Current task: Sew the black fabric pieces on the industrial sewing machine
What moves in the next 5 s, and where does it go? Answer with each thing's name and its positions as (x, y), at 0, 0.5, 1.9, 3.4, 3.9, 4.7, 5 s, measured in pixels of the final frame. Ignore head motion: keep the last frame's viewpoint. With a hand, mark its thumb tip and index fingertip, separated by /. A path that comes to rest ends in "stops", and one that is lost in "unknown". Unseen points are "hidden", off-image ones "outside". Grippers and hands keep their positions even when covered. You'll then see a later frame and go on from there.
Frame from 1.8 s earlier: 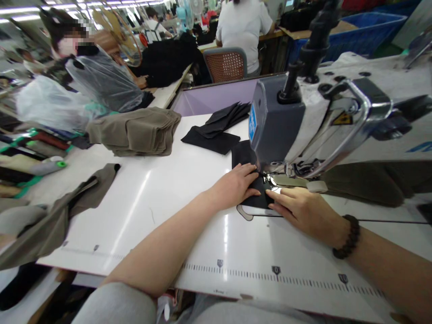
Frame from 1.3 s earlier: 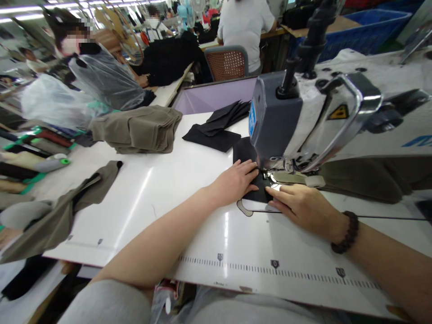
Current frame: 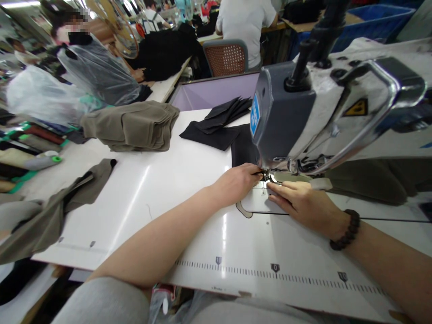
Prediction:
folded black fabric piece: (244, 151) (239, 151) (223, 173) (213, 134) stops
black and olive fabric piece: (370, 183) (370, 183) (370, 183) (370, 183) (370, 183) (370, 183) (352, 180)
left hand: (261, 181)/(261, 180) (263, 187)/(258, 183) (259, 189)/(264, 188) (242, 216)/(246, 209) (238, 211)/(244, 207) stops

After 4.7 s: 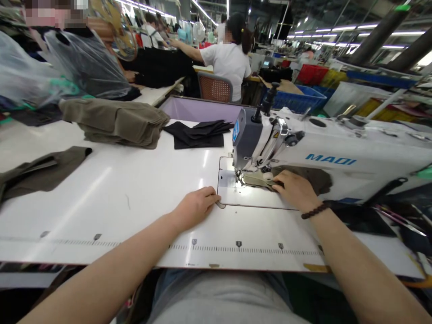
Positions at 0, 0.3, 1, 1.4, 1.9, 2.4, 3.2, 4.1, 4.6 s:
black and olive fabric piece: (297, 178) (286, 181) (275, 237) (232, 220) (230, 229) (229, 223) (223, 221) stops
left hand: (213, 201)/(221, 199) (213, 201)/(221, 199) (224, 250)/(231, 250) (185, 233)/(190, 233) (195, 237)/(200, 228) (191, 223)/(194, 226) (189, 222)/(195, 213) (189, 223)/(193, 216) (188, 223)/(193, 216)
right hand: (275, 183)/(274, 184) (290, 171)/(286, 172) (260, 274)/(251, 282) (262, 242)/(252, 227) (263, 241)/(257, 240) (259, 234)/(268, 214) (259, 224)/(255, 218) stops

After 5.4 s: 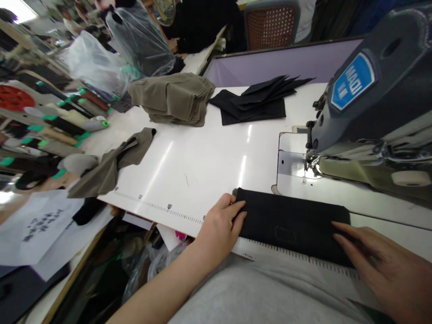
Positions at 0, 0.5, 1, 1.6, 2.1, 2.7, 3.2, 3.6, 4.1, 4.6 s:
black and olive fabric piece: (289, 225) (287, 224) (283, 218) (276, 209) (292, 162) (293, 156) (293, 155) (294, 154) (291, 142) (291, 134)
left hand: (242, 211)/(248, 202) (239, 208)/(243, 202) (288, 237)/(268, 199) (252, 203)/(261, 193) (297, 182)/(300, 169) (302, 181)/(302, 163) (301, 180)/(301, 163) (303, 186)/(301, 184) (304, 179)/(300, 178) (303, 170)/(303, 167)
right hand: (342, 241)/(335, 228) (339, 241)/(336, 225) (291, 237)/(290, 210) (330, 239)/(319, 222) (320, 202)/(310, 192) (318, 194)/(311, 183) (318, 193)/(310, 182) (320, 198)/(310, 190) (317, 190)/(311, 181) (317, 187)/(310, 178)

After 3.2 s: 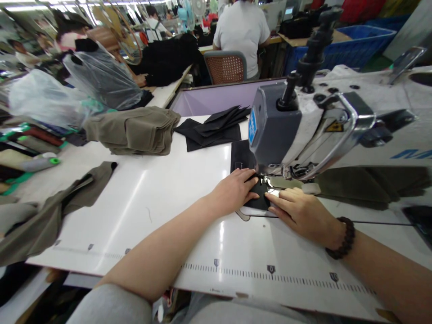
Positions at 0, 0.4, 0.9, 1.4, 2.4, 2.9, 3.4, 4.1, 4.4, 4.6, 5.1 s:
black and olive fabric piece: (249, 175) (249, 174) (245, 163) (244, 157) (227, 201) (226, 189) (224, 173) (225, 170) (222, 211) (223, 218) (245, 209)
left hand: (259, 196)/(257, 180) (259, 203)/(259, 201) (259, 196)/(258, 195) (258, 187)/(259, 184) (261, 223)/(260, 220) (256, 210)/(260, 204) (254, 187)/(258, 186) (252, 181)/(254, 178) (244, 234)/(250, 220) (239, 249)/(243, 237) (219, 193)/(214, 177)
right hand: (272, 207)/(267, 197) (273, 212)/(267, 205) (271, 205)/(267, 196) (271, 201)/(266, 193) (275, 222)/(270, 215) (272, 213)/(268, 203) (271, 202)/(266, 193) (272, 203)/(267, 192) (280, 202)/(275, 197) stops

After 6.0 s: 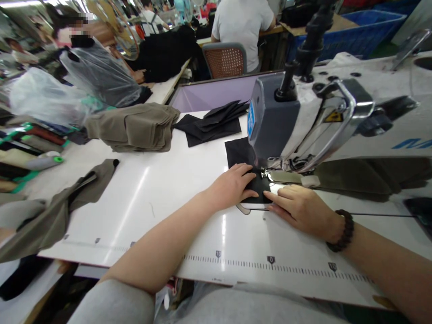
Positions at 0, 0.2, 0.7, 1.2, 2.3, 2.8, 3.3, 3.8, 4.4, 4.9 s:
black and olive fabric piece: (246, 170) (246, 170) (248, 169) (249, 169) (245, 161) (243, 152) (240, 150) (226, 192) (227, 185) (225, 172)
left hand: (259, 194)/(256, 176) (257, 195)/(255, 176) (257, 193)/(256, 175) (257, 193)/(256, 174) (257, 193)/(260, 190) (256, 182)/(258, 182) (256, 183)/(256, 181) (262, 209)/(256, 207) (260, 206)/(261, 202) (258, 189)/(258, 187)
right hand: (270, 206)/(266, 196) (270, 206)/(266, 195) (271, 204)/(267, 195) (271, 204)/(267, 195) (270, 201)/(267, 192) (269, 196)/(265, 187) (269, 196)/(265, 186) (272, 199)/(266, 189) (271, 210)/(268, 201) (270, 197)/(266, 189)

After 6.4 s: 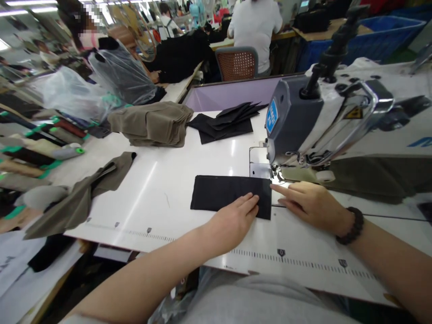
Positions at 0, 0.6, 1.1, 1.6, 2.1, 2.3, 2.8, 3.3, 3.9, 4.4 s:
black and olive fabric piece: (231, 194) (231, 136) stops
black and olive fabric piece: (375, 180) (375, 180) (375, 180) (375, 174) (371, 178) (365, 178) (382, 246) (315, 297) (267, 220) (260, 209)
left hand: (250, 219)/(258, 208) (231, 161)/(237, 152) (248, 219)/(260, 215) (247, 220)/(259, 216) (246, 220)/(259, 216) (246, 219)/(259, 216) (252, 225)/(268, 216) (263, 261)/(278, 260) (222, 215)/(229, 215) (221, 213)/(233, 203)
right hand: (282, 199)/(274, 189) (285, 199)/(276, 195) (347, 183)/(345, 181) (324, 176)/(320, 182) (332, 177)/(324, 181) (334, 171)/(328, 173) (383, 286)/(363, 283) outside (307, 231)/(300, 223) (302, 223)/(296, 216)

